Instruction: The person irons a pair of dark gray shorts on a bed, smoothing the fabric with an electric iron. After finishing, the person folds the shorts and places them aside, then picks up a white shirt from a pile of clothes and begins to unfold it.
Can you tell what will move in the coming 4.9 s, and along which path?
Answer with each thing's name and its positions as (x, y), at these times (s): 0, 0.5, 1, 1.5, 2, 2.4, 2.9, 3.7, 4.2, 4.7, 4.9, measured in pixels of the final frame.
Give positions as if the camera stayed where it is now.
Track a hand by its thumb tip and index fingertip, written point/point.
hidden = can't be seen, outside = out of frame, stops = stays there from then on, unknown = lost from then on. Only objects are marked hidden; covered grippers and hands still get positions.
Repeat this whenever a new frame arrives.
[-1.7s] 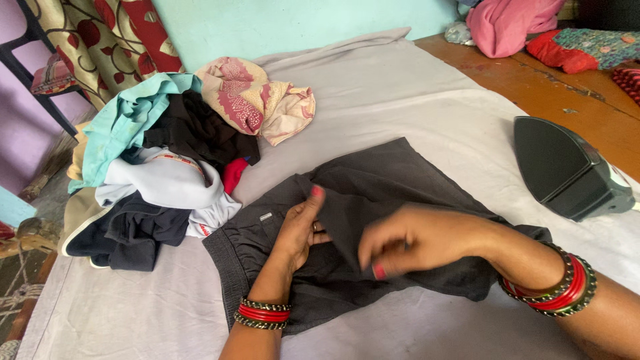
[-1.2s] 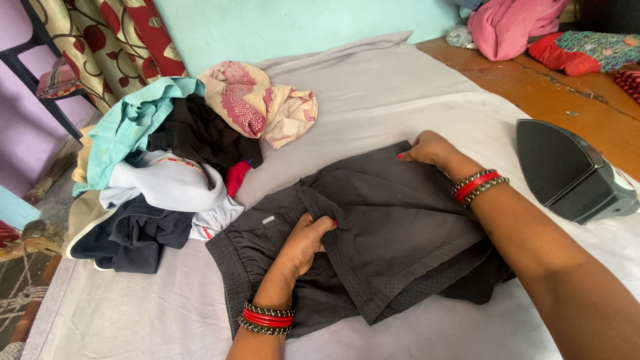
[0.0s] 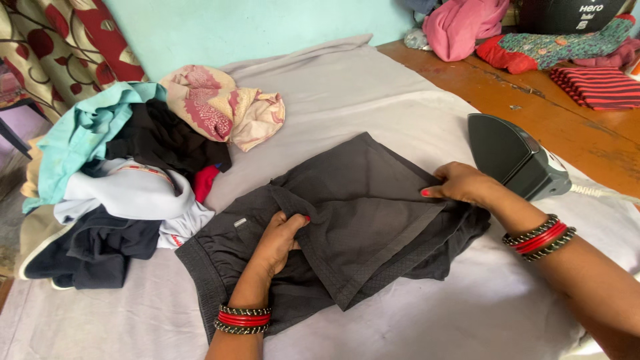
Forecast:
left hand: (306, 217)/(314, 216) (307, 217)/(313, 216) (307, 214)/(314, 211) (292, 199)/(304, 202) (310, 216)/(295, 193) (313, 224)/(287, 196) (316, 223)/(289, 199) (316, 224)/(292, 197) (340, 237)/(331, 207) (328, 229)/(311, 204) (325, 230)/(310, 206)
right hand: (424, 194)/(438, 185) (431, 195)/(444, 192) (409, 186)/(416, 180) (374, 235)/(350, 211) (360, 134)/(362, 119) (318, 224)/(311, 193) (382, 177)/(384, 155) (354, 168)/(358, 147) (342, 222)/(341, 193) (498, 134)/(491, 126) (549, 141)/(567, 146)

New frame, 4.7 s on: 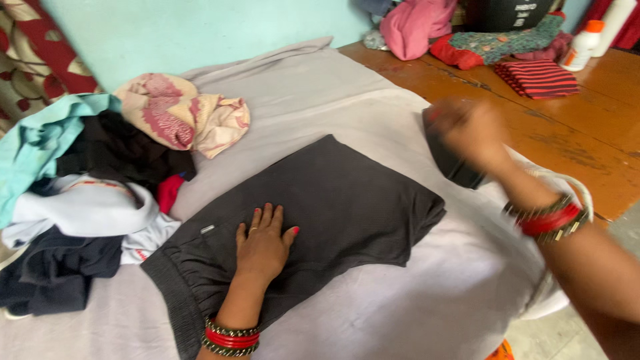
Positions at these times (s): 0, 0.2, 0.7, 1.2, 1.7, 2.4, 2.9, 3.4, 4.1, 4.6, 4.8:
dark gray shorts: (305, 230) (305, 230) (305, 230) (305, 230) (305, 230) (291, 271) (292, 273) (289, 278) (281, 255) stops
white and gray electric iron: (452, 158) (452, 158) (427, 142) (300, 231) (269, 239) (270, 243) (271, 242) (277, 248) (284, 234) (272, 217) (270, 215)
left hand: (295, 227)/(278, 204) (293, 229)/(276, 207) (287, 236)/(271, 210) (217, 256)/(217, 230) (199, 252)/(203, 228) (236, 301)/(229, 303) (244, 286)/(240, 286) (243, 290)/(242, 303) (230, 251)/(225, 222) (234, 244)/(223, 223) (239, 240)/(223, 223)
right hand: (445, 124)/(438, 116) (492, 126)/(507, 130) (424, 125)/(429, 114) (306, 205)/(297, 178) (283, 213)/(274, 199) (281, 217)/(268, 197) (283, 215)/(271, 199) (288, 222)/(273, 212) (298, 204)/(280, 177) (294, 185)/(278, 159) (294, 183)/(280, 158)

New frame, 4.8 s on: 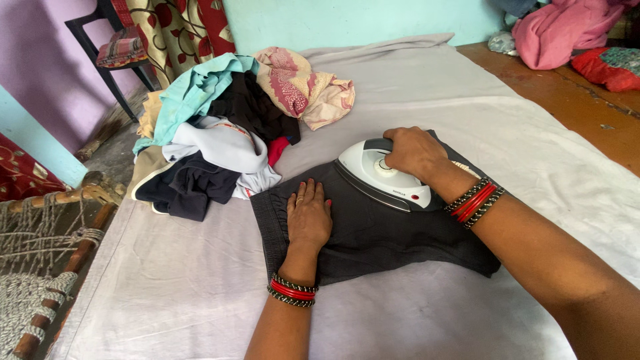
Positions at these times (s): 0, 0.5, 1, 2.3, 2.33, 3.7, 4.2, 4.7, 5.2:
dark gray shorts: (368, 218) (368, 218) (368, 218) (368, 218) (368, 218) (368, 218) (368, 218) (368, 218) (367, 232)
white and gray electric iron: (383, 175) (407, 169) (424, 157) (482, 180) (480, 181) (426, 221) (421, 234) (400, 209) (367, 194)
left hand: (329, 200)/(318, 183) (335, 201)/(316, 184) (335, 201)/(317, 182) (334, 202)/(316, 184) (334, 202)/(317, 184) (333, 201)/(316, 182) (322, 199)/(317, 183) (304, 201)/(300, 175) (272, 203)/(251, 190)
right hand: (395, 161)/(386, 137) (417, 155)/(412, 132) (436, 141)/(433, 121) (487, 167)/(483, 155) (486, 168)/(481, 157) (433, 212)/(428, 207) (424, 220)/(424, 216) (403, 197)/(391, 179) (372, 183)/(361, 161)

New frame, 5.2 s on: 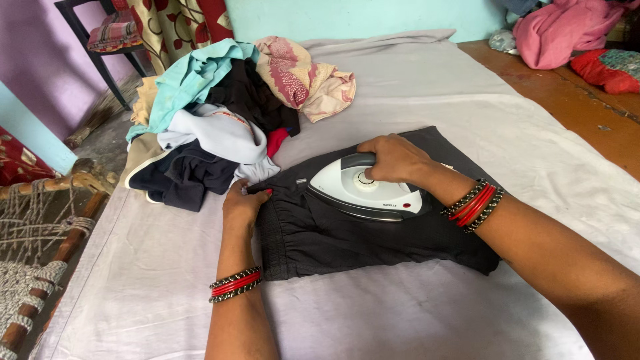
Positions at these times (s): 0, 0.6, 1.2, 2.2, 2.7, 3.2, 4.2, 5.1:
dark gray shorts: (365, 226) (366, 227) (360, 216) (385, 201) (390, 202) (386, 205) (383, 209) (381, 209)
white and gray electric iron: (365, 188) (336, 185) (363, 176) (454, 146) (477, 168) (472, 189) (462, 176) (459, 171)
left hand: (269, 195)/(247, 181) (267, 186)/(261, 181) (268, 185)/(258, 179) (267, 183)/(260, 177) (268, 183)/(259, 177) (267, 183)/(259, 177) (276, 190)/(277, 196) (278, 191)/(271, 194)
right hand: (370, 177)/(360, 155) (340, 172)/(330, 149) (373, 162)/(361, 138) (468, 130)/(464, 115) (484, 156)/(478, 149) (477, 178)/(466, 169) (470, 162)/(465, 144) (472, 157)/(466, 138)

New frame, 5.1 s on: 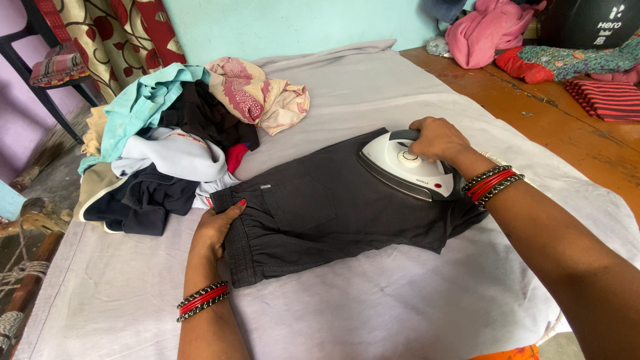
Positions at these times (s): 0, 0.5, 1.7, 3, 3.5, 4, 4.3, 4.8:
dark gray shorts: (340, 208) (340, 208) (343, 204) (352, 194) (355, 212) (357, 208) (356, 207) (346, 205)
white and gray electric iron: (407, 165) (408, 158) (474, 147) stops
left hand: (243, 203)/(238, 207) (240, 203)/(242, 207) (243, 197)/(248, 190) (245, 259)/(263, 241) (223, 212)/(221, 235) (228, 227)/(235, 235) (227, 217)/(237, 236) (249, 214)/(240, 192)
right hand: (417, 152)/(411, 135) (417, 142)/(412, 124) (385, 147)/(363, 128) (459, 207)/(446, 193) (396, 229)/(380, 221) (274, 283)/(267, 260) (261, 285)/(260, 268) (374, 260)/(350, 245)

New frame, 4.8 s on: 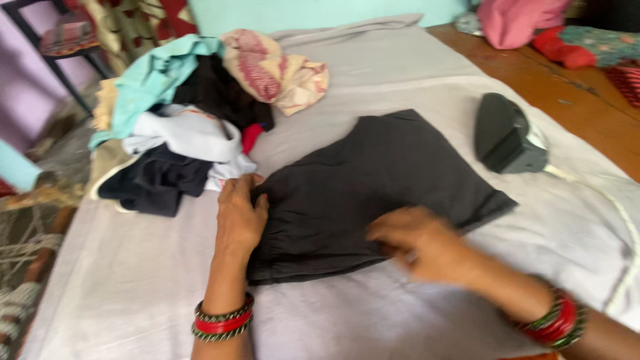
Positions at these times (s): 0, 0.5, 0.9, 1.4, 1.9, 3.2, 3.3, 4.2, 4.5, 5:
dark gray shorts: (370, 195) (375, 195) (370, 208) (370, 208) (370, 208) (370, 208) (370, 208) (370, 208) (370, 208) (360, 226)
white and gray electric iron: (509, 135) (509, 135) (509, 135) (509, 135) (509, 135) (384, 174) (380, 170) (370, 174) (376, 184) (369, 175)
left hand: (265, 199)/(256, 176) (312, 213)/(290, 182) (322, 231)/(323, 189) (330, 239)/(329, 200) (306, 205)/(299, 186) (288, 182)/(274, 170) (296, 191)/(287, 168) (269, 181)/(262, 163) (268, 180)/(264, 164) (243, 183)/(234, 172)
right hand: (398, 254)/(374, 237) (487, 227)/(476, 213) (397, 204)/(383, 179) (357, 209)/(343, 176) (550, 103)/(547, 98) (381, 161)/(372, 142) (377, 159)/(370, 143) (369, 166)/(360, 154) (377, 179)/(368, 173) (374, 161)/(365, 140)

